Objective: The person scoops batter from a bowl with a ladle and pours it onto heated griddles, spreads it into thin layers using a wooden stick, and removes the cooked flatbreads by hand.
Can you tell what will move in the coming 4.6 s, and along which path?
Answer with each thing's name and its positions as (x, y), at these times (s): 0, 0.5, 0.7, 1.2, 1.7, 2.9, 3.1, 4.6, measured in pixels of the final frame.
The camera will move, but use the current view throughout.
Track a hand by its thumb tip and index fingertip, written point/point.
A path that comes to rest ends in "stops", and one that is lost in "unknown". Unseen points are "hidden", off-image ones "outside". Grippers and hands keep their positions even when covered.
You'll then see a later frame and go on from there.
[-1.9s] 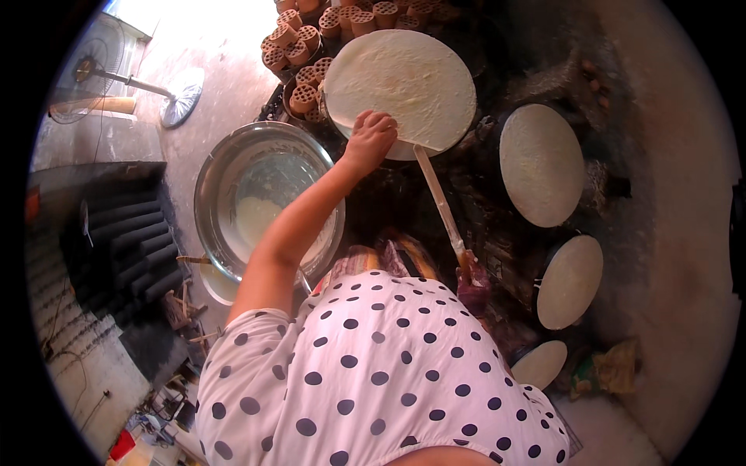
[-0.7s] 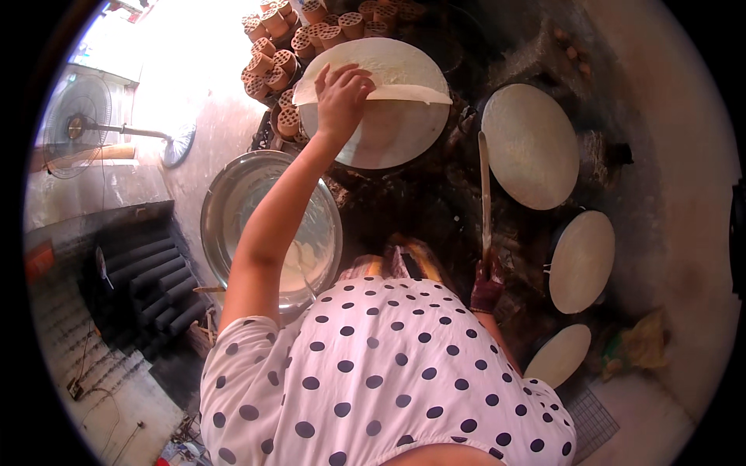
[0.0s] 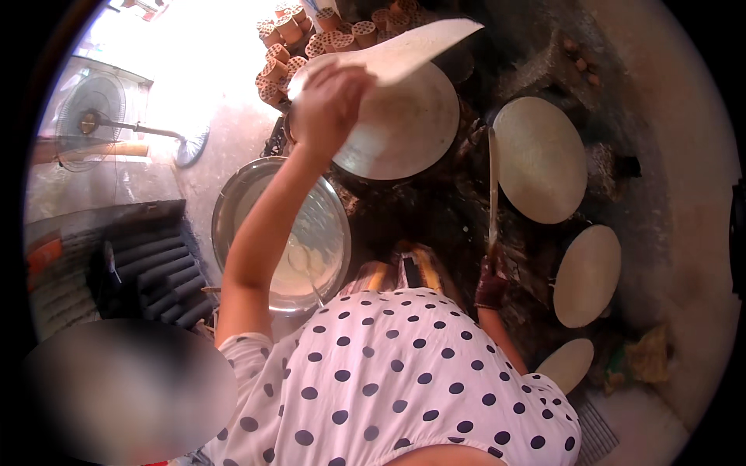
thin round flatbread: (396, 54) (407, 200) (439, 312) outside outside outside stops
long flat wooden stick: (493, 198) (512, 309) (500, 372) outside outside (458, 447) (481, 428) (253, 228)
dark greasing rag: hidden hidden hidden hidden (404, 439) (405, 437) (405, 425) (427, 165)
left hand: (366, 87)/(371, 84) (410, 245)/(424, 241) (433, 324)/(449, 323) outside outside (411, 450)/(403, 447) (419, 437)/(411, 435) (316, 272)/(325, 280)
right hand: (487, 260)/(496, 249) (473, 354)/(486, 349) (448, 398)/(462, 397) outside (335, 462)/(331, 461) (407, 448)/(413, 451) (411, 436)/(418, 438) (416, 171)/(430, 148)

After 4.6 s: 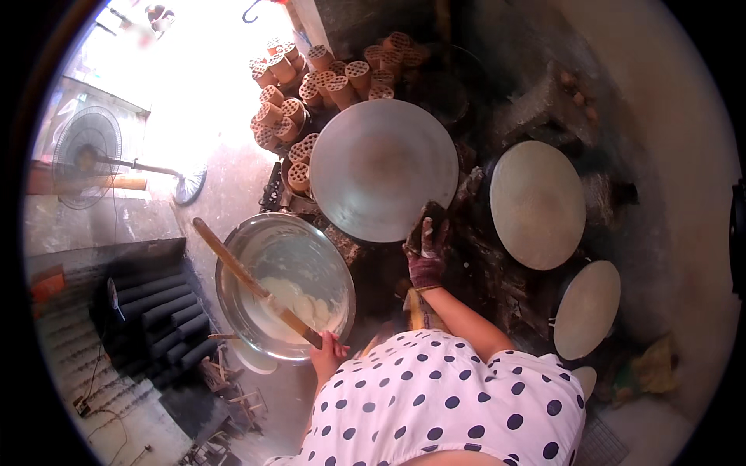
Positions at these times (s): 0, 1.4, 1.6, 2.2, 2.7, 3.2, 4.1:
long flat wooden stick: (261, 291) (264, 300) (275, 300) (431, 353) (459, 416) (446, 426) (463, 426)
dark greasing rag: (429, 224) (432, 231) (353, 278) (443, 464) outside outside outside
left hand: (325, 333)/(334, 339) (325, 348)/(329, 356) (325, 352)/(328, 359) (383, 392)/(373, 392) (401, 432)/(391, 431) (396, 441)/(388, 440) (405, 441)/(396, 439)
right hand: (418, 232)/(433, 210) (425, 232)/(425, 211) (366, 274)/(368, 255) (438, 433)/(436, 431) outside outside outside

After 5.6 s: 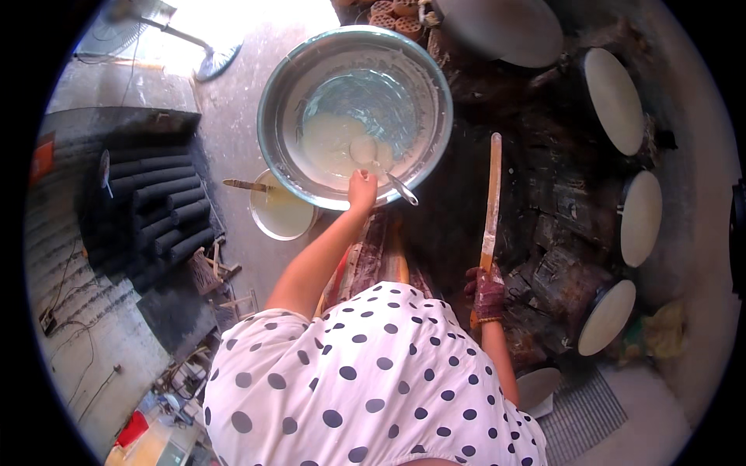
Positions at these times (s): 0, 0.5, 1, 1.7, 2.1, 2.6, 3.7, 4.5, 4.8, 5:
long flat wooden stick: (490, 224) (420, 174) (398, 173) (363, 160) (351, 105) (470, 106) (564, 50) (516, 30) (522, 31) (532, 24)
metal ladle: (385, 172) (345, 177) (324, 161) (301, 175) (223, 189) (368, 82) (525, 12) outside (450, 31) (426, 57)
left hand: (373, 177)/(370, 176) (347, 175)/(351, 177) (322, 165)/(323, 167) (305, 187)/(311, 171) (227, 195)/(235, 171) (362, 93)/(369, 82) (532, 17)/(531, 18) outside (453, 37)/(452, 39) (429, 68)/(429, 69)
right hand: (480, 267)/(477, 267) (438, 202)/(438, 184) (425, 196)/(418, 180) (428, 196)/(411, 169) (445, 139)/(434, 133) (502, 159)/(505, 137) (577, 98)/(581, 89) (518, 49)/(516, 48) (519, 48)/(524, 46) (530, 45)/(529, 44)

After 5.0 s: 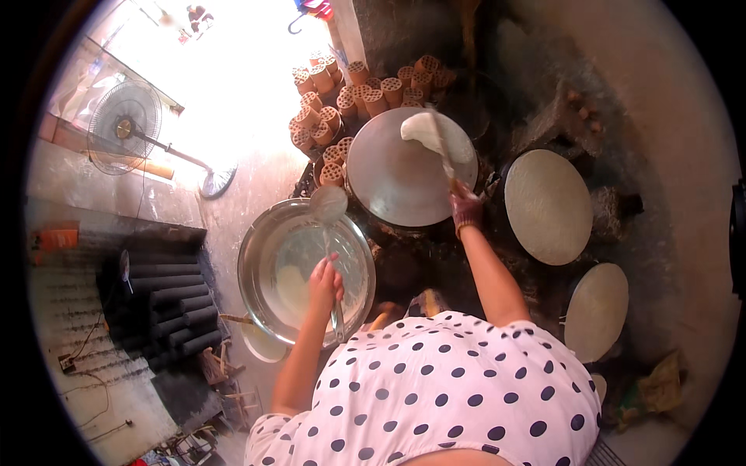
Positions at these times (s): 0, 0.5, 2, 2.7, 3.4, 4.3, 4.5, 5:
long flat wooden stick: (446, 160) (453, 157) (404, 163) (404, 177) (417, 175) (384, 230) (415, 235) (441, 234)
metal ladle: (330, 250) (316, 276) (325, 282) (330, 286) (340, 303) (304, 332) (298, 327) (315, 313)
left hand: (330, 263)/(337, 256) (321, 286)/(326, 279) (327, 293)/(333, 286) (336, 301)/(341, 293) (343, 315)/(348, 308) (306, 344)/(313, 336) (301, 343)/(308, 334) (318, 323)/(325, 315)
right hand: (445, 188)/(447, 182) (452, 180)/(454, 178) (431, 177)/(429, 164) (437, 184)/(432, 170) (445, 182)/(447, 172) (393, 246)/(391, 252) (417, 258)/(415, 265) (451, 256)/(449, 264)

